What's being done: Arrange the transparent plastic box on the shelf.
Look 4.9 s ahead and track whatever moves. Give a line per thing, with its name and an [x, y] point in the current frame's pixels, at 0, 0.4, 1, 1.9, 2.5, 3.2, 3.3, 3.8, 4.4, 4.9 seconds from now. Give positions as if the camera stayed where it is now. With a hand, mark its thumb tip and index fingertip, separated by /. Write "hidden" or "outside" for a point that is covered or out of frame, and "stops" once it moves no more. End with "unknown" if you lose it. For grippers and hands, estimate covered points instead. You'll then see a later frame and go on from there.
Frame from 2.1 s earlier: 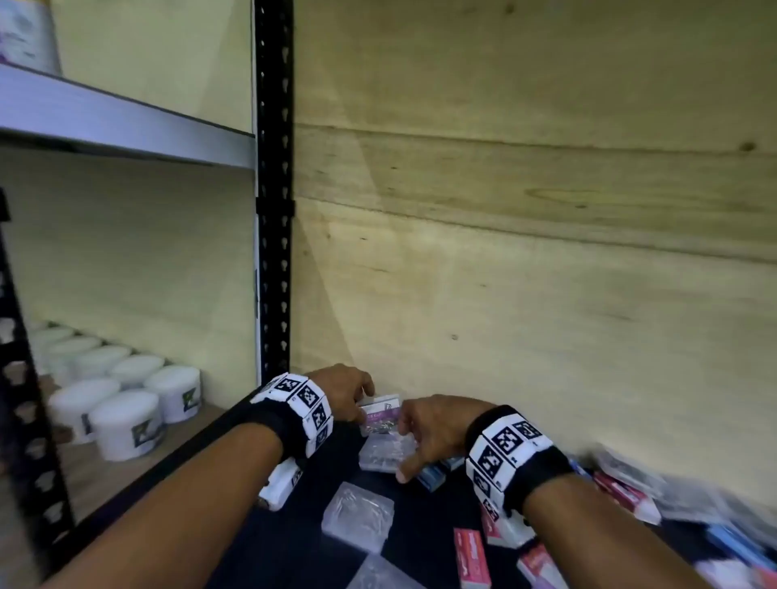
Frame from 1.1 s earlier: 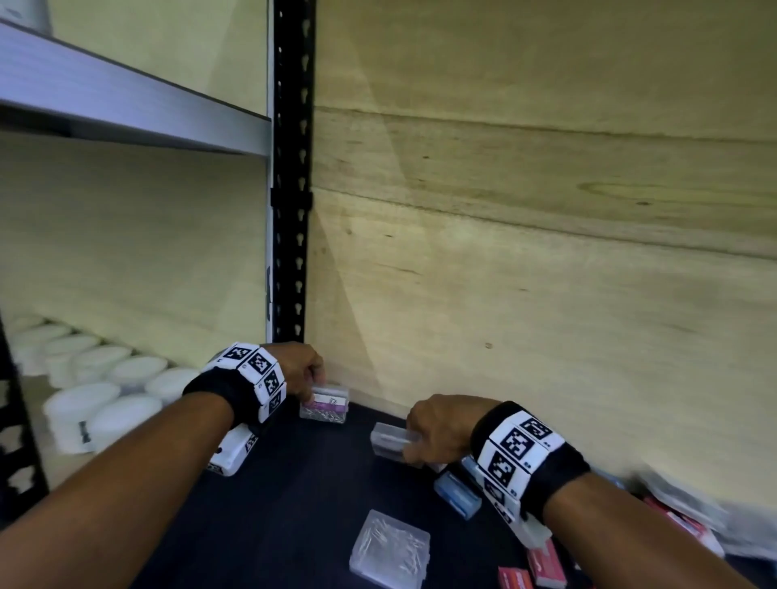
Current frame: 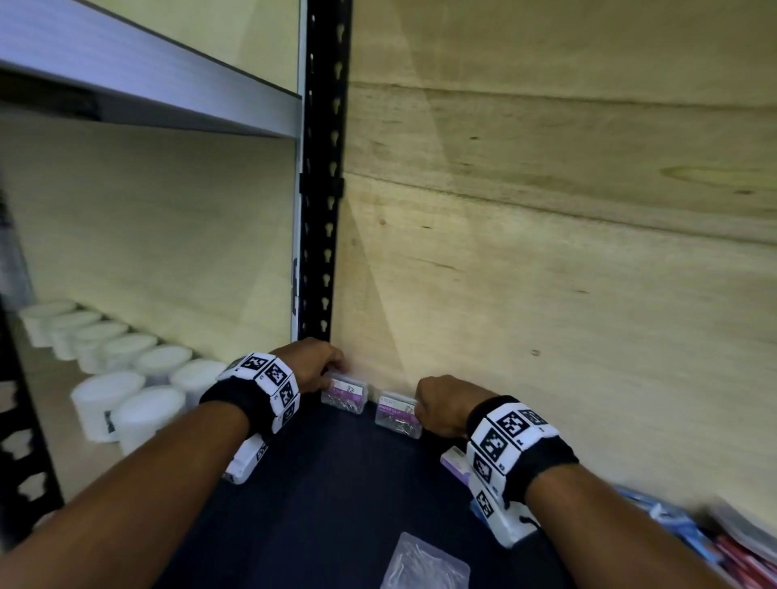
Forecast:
transparent plastic box with purple label: [426, 566] [426, 566] [426, 566] [419, 569] [426, 537] [434, 532] [426, 522] [345, 423] [328, 421] [326, 420]
transparent plastic box with purple label: hidden hidden outside outside outside [583, 581] [563, 558] [419, 442] [388, 444] [388, 445]
left hand: [329, 381]/[345, 368] [328, 376]/[343, 355] [418, 492]/[408, 462] outside/[449, 573] [437, 537]/[451, 524] [427, 553]/[442, 515] [417, 536]/[432, 503] [334, 421]/[350, 407] [316, 415]/[334, 395] [307, 411]/[332, 393]
right hand: [417, 408]/[433, 417] [420, 402]/[427, 396] [541, 466]/[539, 436] outside outside outside/[574, 537] [569, 574]/[553, 518] [422, 444]/[420, 415] [388, 445]/[389, 419] [395, 444]/[395, 412]

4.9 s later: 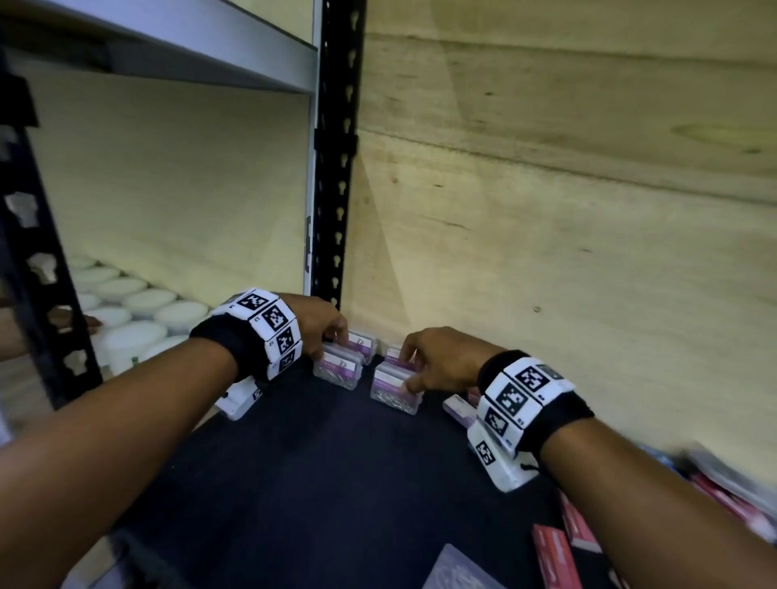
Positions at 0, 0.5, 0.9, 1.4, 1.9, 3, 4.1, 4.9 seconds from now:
transparent plastic box with purple label: [461, 571] [461, 571] [457, 586] outside [424, 540] [382, 494] [317, 383] [331, 384]
transparent plastic box with purple label: outside outside outside outside outside [502, 553] [375, 408] [377, 407]
left hand: [320, 358]/[343, 343] [432, 504]/[438, 470] outside/[491, 568] outside/[464, 572] [437, 560]/[442, 540] [365, 505]/[386, 477] [304, 383]/[321, 367] [402, 381]/[410, 360]
right hand: [402, 387]/[402, 360] [521, 451]/[523, 427] [650, 581]/[632, 539] outside outside [516, 568]/[529, 539] [383, 414]/[403, 400] [477, 437]/[493, 406]

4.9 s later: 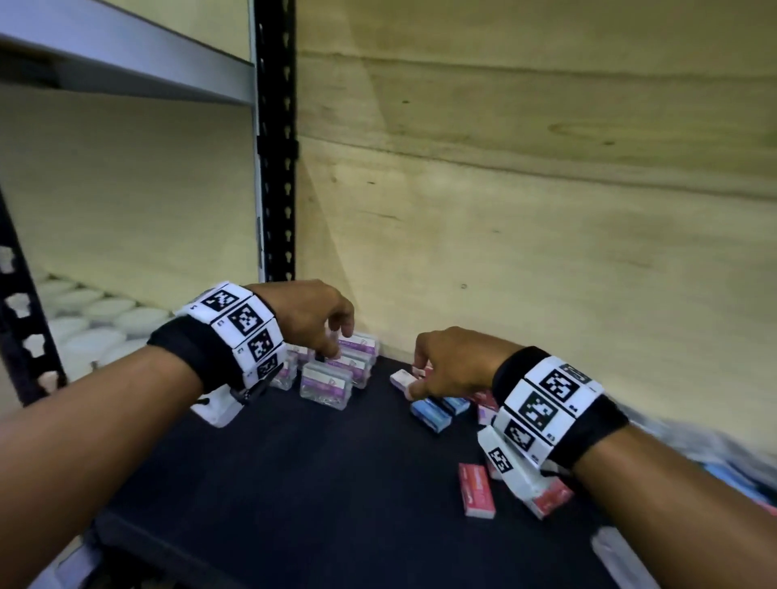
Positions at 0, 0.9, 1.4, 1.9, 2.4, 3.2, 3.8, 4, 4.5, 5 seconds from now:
transparent plastic box with purple label: hidden [648, 421] [645, 421] [653, 411] [600, 392] [313, 410] [274, 417] [273, 417] [269, 419] [265, 417]
transparent plastic box with purple label: hidden outside [754, 456] [759, 446] [738, 421] [436, 428] [375, 439] [372, 438] [366, 436] [347, 432]
left hand: [342, 354]/[349, 337] [627, 422]/[629, 384] [630, 435]/[648, 408] [631, 406]/[643, 400] [587, 374]/[600, 358] [313, 395]/[331, 377] [275, 406]/[298, 391] [272, 407]/[299, 389] [277, 414]/[301, 392] [258, 411]/[282, 398]
right hand: [407, 394]/[423, 370] [738, 450]/[733, 407] [756, 494]/[733, 435] [770, 458]/[759, 439] [748, 404]/[732, 397] [412, 415]/[411, 395] [341, 434]/[339, 423] [340, 432]/[331, 414] [385, 428]/[371, 405] [364, 429]/[349, 411]

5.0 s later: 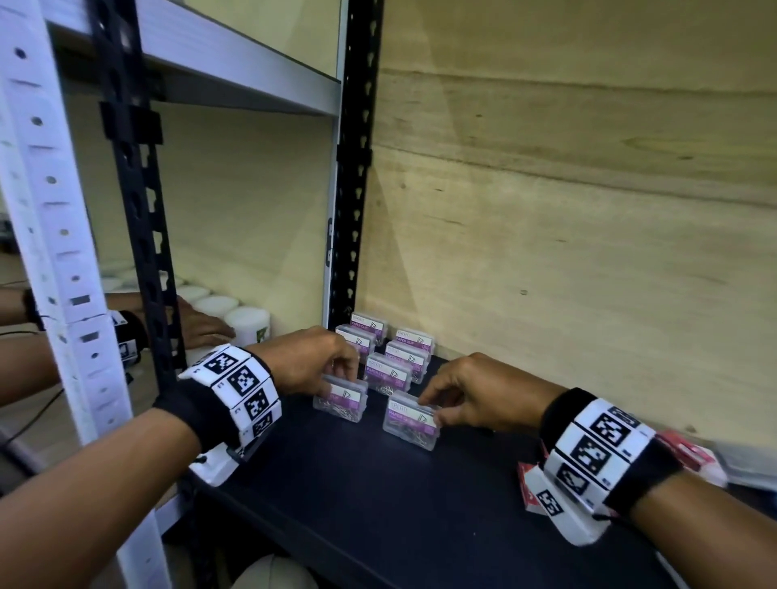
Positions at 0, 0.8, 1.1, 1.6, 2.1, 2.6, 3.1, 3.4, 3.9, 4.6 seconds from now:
transparent plastic box with purple label: [341, 397] [314, 375] stops
transparent plastic box with purple label: [412, 420] [362, 396] stops
transparent plastic box with purple label: [655, 477] [655, 477] [655, 477] [655, 477] [655, 477] [658, 475] [657, 477] [672, 473] [664, 459] [553, 410]
transparent plastic box with purple label: [752, 470] [752, 470] [752, 470] [752, 470] [752, 470] [752, 470] [750, 466] [750, 461] [760, 463] [662, 432]
left hand: [332, 393]/[354, 382] [305, 370]/[325, 360] [311, 372]/[327, 356] [402, 371]/[412, 358] [585, 441]/[588, 425] [641, 483]/[686, 470] [640, 489]/[688, 473] [671, 484]/[684, 462] [680, 446]/[668, 438] [559, 398]/[558, 393]
right hand: [431, 418]/[415, 400] [378, 393]/[366, 378] [378, 395]/[366, 375] [486, 401]/[472, 378] [693, 437]/[674, 411] outside/[764, 443] outside/[756, 449] outside/[757, 450] outside/[772, 460] [686, 418]/[677, 419]

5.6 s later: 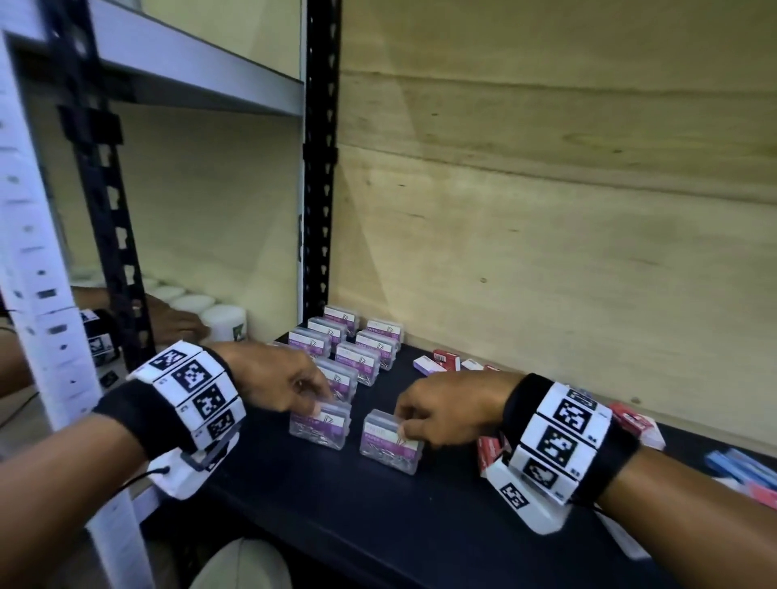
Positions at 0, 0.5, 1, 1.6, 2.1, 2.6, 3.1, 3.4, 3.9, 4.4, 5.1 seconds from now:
transparent plastic box with purple label: [321, 423] [321, 419] [317, 419] [263, 399] [252, 387] [259, 387] stops
transparent plastic box with purple label: [392, 441] [392, 441] [385, 440] [332, 416] [308, 405] stops
transparent plastic box with purple label: [640, 525] [640, 525] [640, 525] [640, 525] [640, 525] [640, 525] [640, 525] [640, 525] [650, 525] [642, 553] [640, 532]
left hand: [326, 412]/[338, 401] [313, 417]/[344, 392] [315, 413]/[337, 397] [257, 394]/[277, 378] [245, 382]/[263, 369] [267, 374]/[280, 356] [456, 417]/[458, 401] [584, 470]/[580, 454] [679, 575]/[651, 502] outside/[662, 533] [649, 525]/[646, 523]
right hand: [396, 430]/[400, 429] [411, 436]/[389, 414] [407, 437]/[382, 419] [350, 418]/[330, 397] [323, 406]/[305, 386] [332, 407]/[325, 383] [540, 414]/[533, 393] [687, 471]/[671, 439] outside outside outside

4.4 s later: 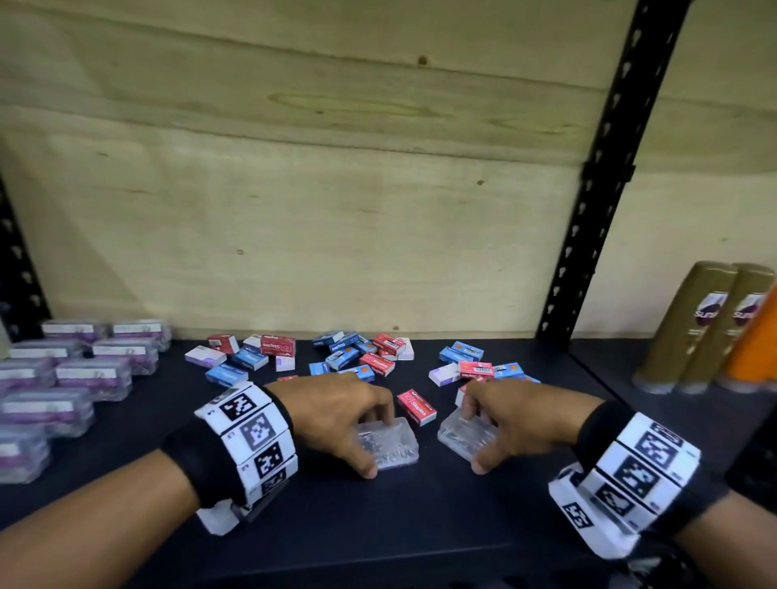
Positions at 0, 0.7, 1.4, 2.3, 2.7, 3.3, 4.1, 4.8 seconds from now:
transparent plastic box with purple label: [387, 443] [383, 429] [381, 425] [117, 481] outside outside outside outside
transparent plastic box with purple label: [469, 436] [477, 420] [474, 422] [241, 467] [101, 492] [29, 500] outside outside
left hand: [382, 473]/[394, 422] [376, 421]/[383, 420] [382, 425]/[388, 406] [108, 486]/[128, 458] outside outside outside outside
right hand: [471, 470]/[464, 417] [487, 418]/[472, 423] [477, 428]/[467, 406] [234, 480]/[235, 458] [72, 506]/[88, 481] outside/[10, 478] outside outside

